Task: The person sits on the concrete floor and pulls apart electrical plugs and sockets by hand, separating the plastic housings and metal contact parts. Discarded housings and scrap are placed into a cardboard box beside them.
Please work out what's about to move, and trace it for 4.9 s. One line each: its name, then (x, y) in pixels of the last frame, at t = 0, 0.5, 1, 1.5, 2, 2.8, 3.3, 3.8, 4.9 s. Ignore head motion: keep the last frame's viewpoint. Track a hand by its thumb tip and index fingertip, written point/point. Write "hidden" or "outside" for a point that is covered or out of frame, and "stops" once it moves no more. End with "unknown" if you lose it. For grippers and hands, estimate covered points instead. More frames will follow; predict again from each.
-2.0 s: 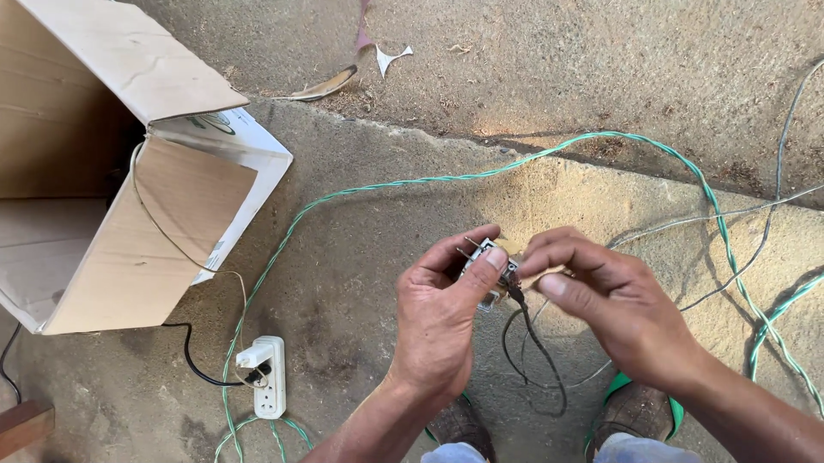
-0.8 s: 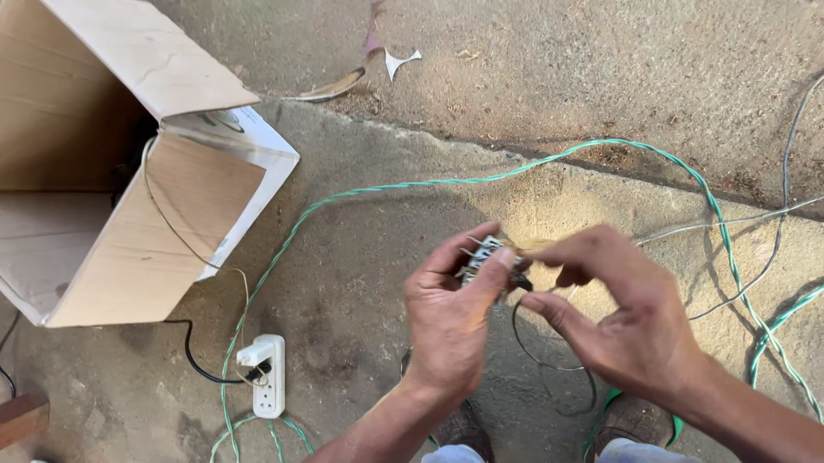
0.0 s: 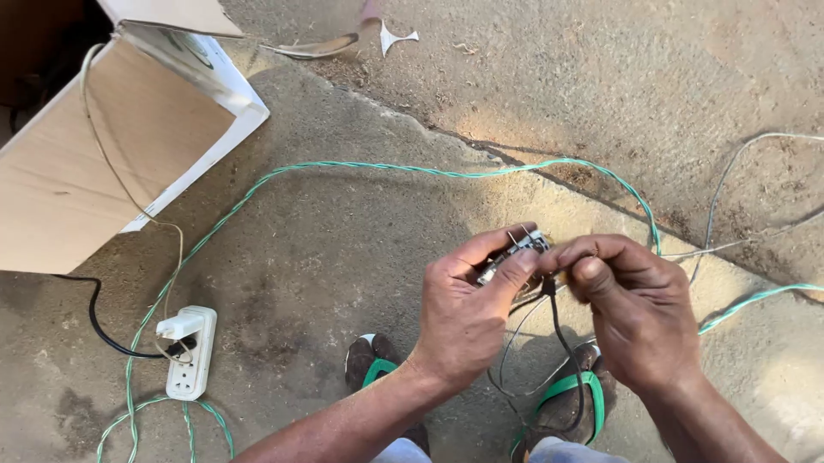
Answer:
white two-pin plug with tape and attached cord: (518, 255) (551, 266) (563, 271) (593, 280) (606, 274) (586, 282) (588, 300) (587, 302) (574, 309)
left hand: (530, 262)/(534, 237) (547, 284)/(539, 235) (554, 317)/(551, 255) (559, 328)/(553, 328) (539, 309)/(545, 325) (575, 317)/(575, 298) (559, 335)/(572, 307) (547, 335)/(574, 314) (543, 324)/(557, 315)
right hand: (582, 267)/(570, 263) (611, 268)/(594, 261) (626, 296)/(556, 239) (619, 313)/(582, 247) (626, 299)/(600, 240) (609, 323)/(606, 263) (609, 342)/(623, 287) (604, 341)/(621, 288) (582, 333)/(599, 307)

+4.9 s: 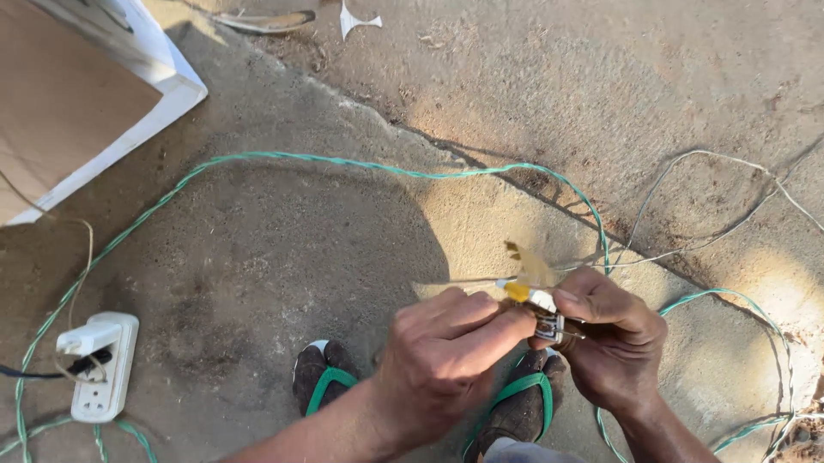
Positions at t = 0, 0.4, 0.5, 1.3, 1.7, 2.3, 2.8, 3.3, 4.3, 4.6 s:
white two-pin plug with tape and attached cord: (537, 313) (544, 320) (537, 313) (536, 325) (535, 325) (532, 327) (531, 312) (527, 309) (521, 321) (514, 319)
left hand: (511, 330)/(527, 322) (522, 356)/(540, 335) (516, 345)/(526, 329) (509, 343)/(520, 331) (510, 340)/(516, 328) (505, 345)/(510, 333) (504, 344)/(519, 323) (501, 354)/(517, 333) (501, 357)/(509, 351) (493, 346)/(496, 341)
right hand: (539, 332)/(558, 308) (554, 346)/(567, 307) (550, 348)/(564, 305) (548, 353)/(567, 313) (538, 346)/(552, 318) (533, 338)/(538, 322) (544, 351)/(550, 303) (539, 349)/(561, 309) (533, 346)/(552, 327) (525, 344)/(546, 323)

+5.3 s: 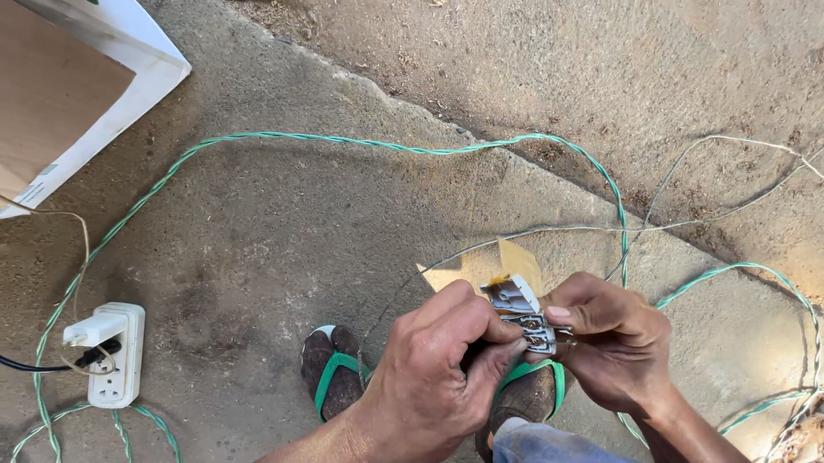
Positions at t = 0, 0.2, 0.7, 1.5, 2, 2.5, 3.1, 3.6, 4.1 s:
white two-pin plug with tape and attached cord: (524, 316) (526, 311) (513, 301) (511, 280) (537, 273) (528, 279) (521, 282) (527, 283) (521, 270)
left hand: (520, 350)/(507, 339) (523, 350)/(511, 343) (513, 329)/(476, 279) (522, 319)/(501, 291) (518, 321)/(519, 300) (516, 319)/(528, 299) (501, 340)/(526, 308) (505, 347)/(527, 300) (528, 324)/(528, 297)
right hand: (530, 337)/(560, 323) (532, 336)/(561, 322) (538, 340)/(557, 306) (538, 321)/(543, 287) (556, 317)/(574, 275) (540, 320)/(568, 277) (528, 323)/(555, 296) (538, 325)/(562, 292) (547, 314)/(558, 287)

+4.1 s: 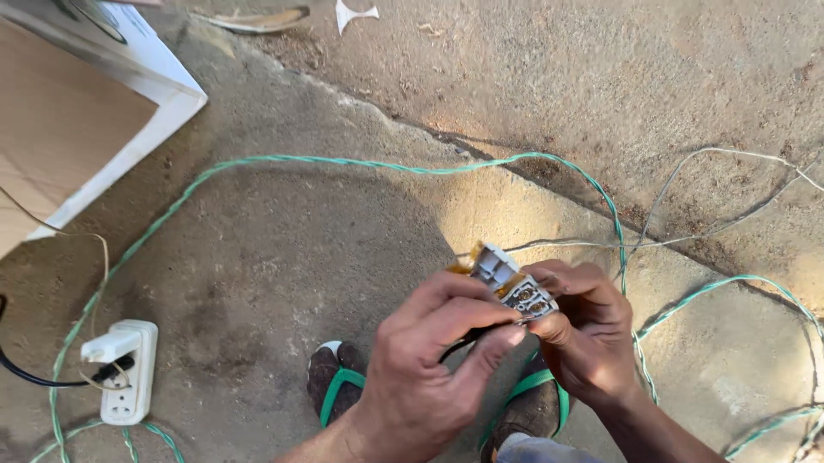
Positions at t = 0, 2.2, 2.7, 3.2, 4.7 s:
white two-pin plug with tape and attached cord: (514, 284) hidden hidden (395, 201) (416, 229)

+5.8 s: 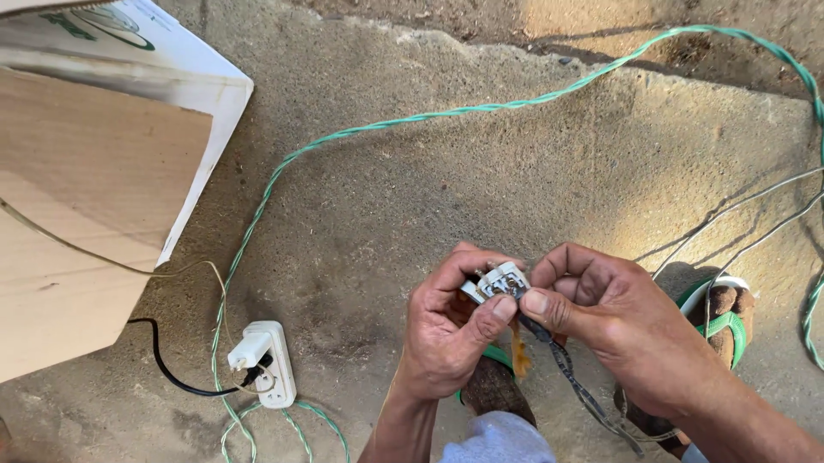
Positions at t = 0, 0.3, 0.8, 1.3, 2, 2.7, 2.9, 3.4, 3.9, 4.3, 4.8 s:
white two-pin plug with tape and attached cord: (498, 283) (483, 265) (465, 259) (448, 249) (462, 254) (471, 263) (477, 264) (494, 269) (502, 274) (504, 273) (509, 276)
left hand: (511, 301)/(512, 269) (494, 277)/(492, 253) (472, 265)/(462, 251) (461, 254)/(439, 253) (461, 257)/(450, 257) (483, 274)/(473, 260) (495, 278)/(482, 241) (510, 281)/(496, 248) (515, 283)/(510, 249) (517, 287)/(514, 246) (514, 290)/(516, 249)
right hand: (531, 299)/(535, 297) (527, 326)/(539, 290) (536, 309)/(540, 276) (554, 299)/(542, 290) (554, 296)/(528, 280) (565, 283)/(536, 280) (528, 310)/(535, 267) (531, 291)/(531, 288) (543, 293)/(542, 295) (540, 296)/(548, 277) (544, 288)/(548, 255)

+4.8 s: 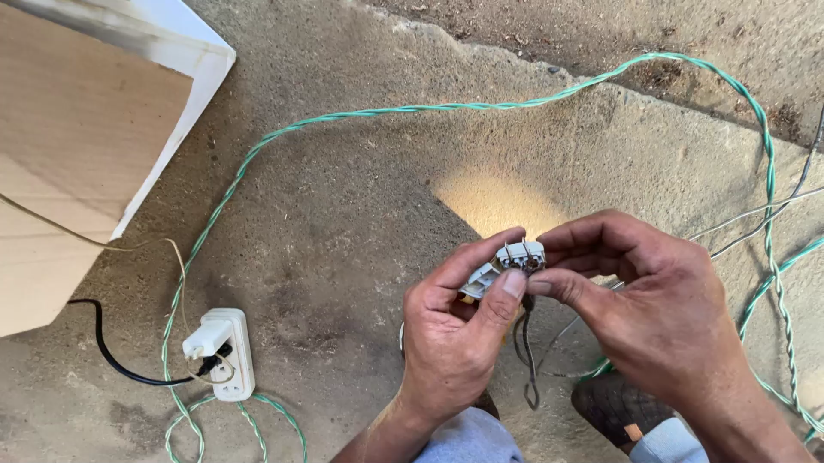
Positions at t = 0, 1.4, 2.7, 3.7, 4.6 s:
white two-pin plug with tape and attached cord: (509, 265) (483, 253) (497, 238) (545, 215) (560, 216)
left hand: (516, 278)/(518, 238) (487, 256)/(472, 245) (496, 252)/(496, 218) (547, 244)/(551, 212) (559, 252)/(559, 219)
right hand: (542, 280)/(548, 247) (513, 286)/(527, 255) (525, 301)/(524, 277) (565, 288)/(561, 238) (639, 266)/(624, 238)

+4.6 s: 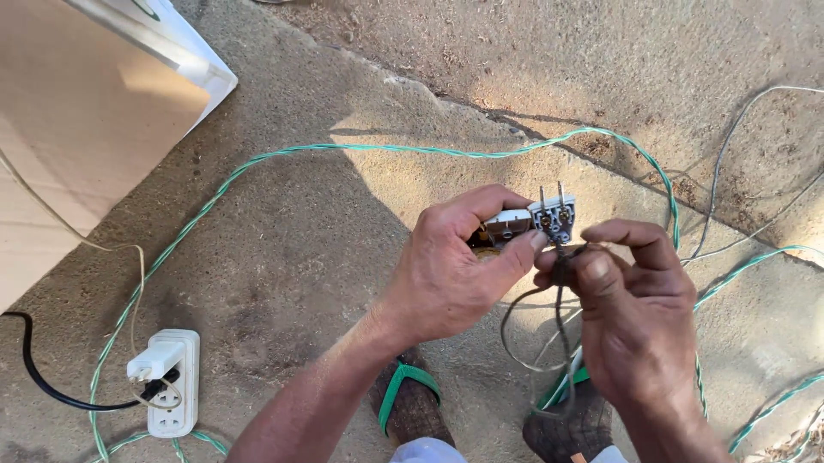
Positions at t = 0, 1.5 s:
white two-pin plug with tape and attached cord: (538, 220) (513, 232)
left hand: (540, 244)/(539, 220) (531, 238)/(521, 242)
right hand: (598, 262)/(585, 243) (543, 264)/(559, 249)

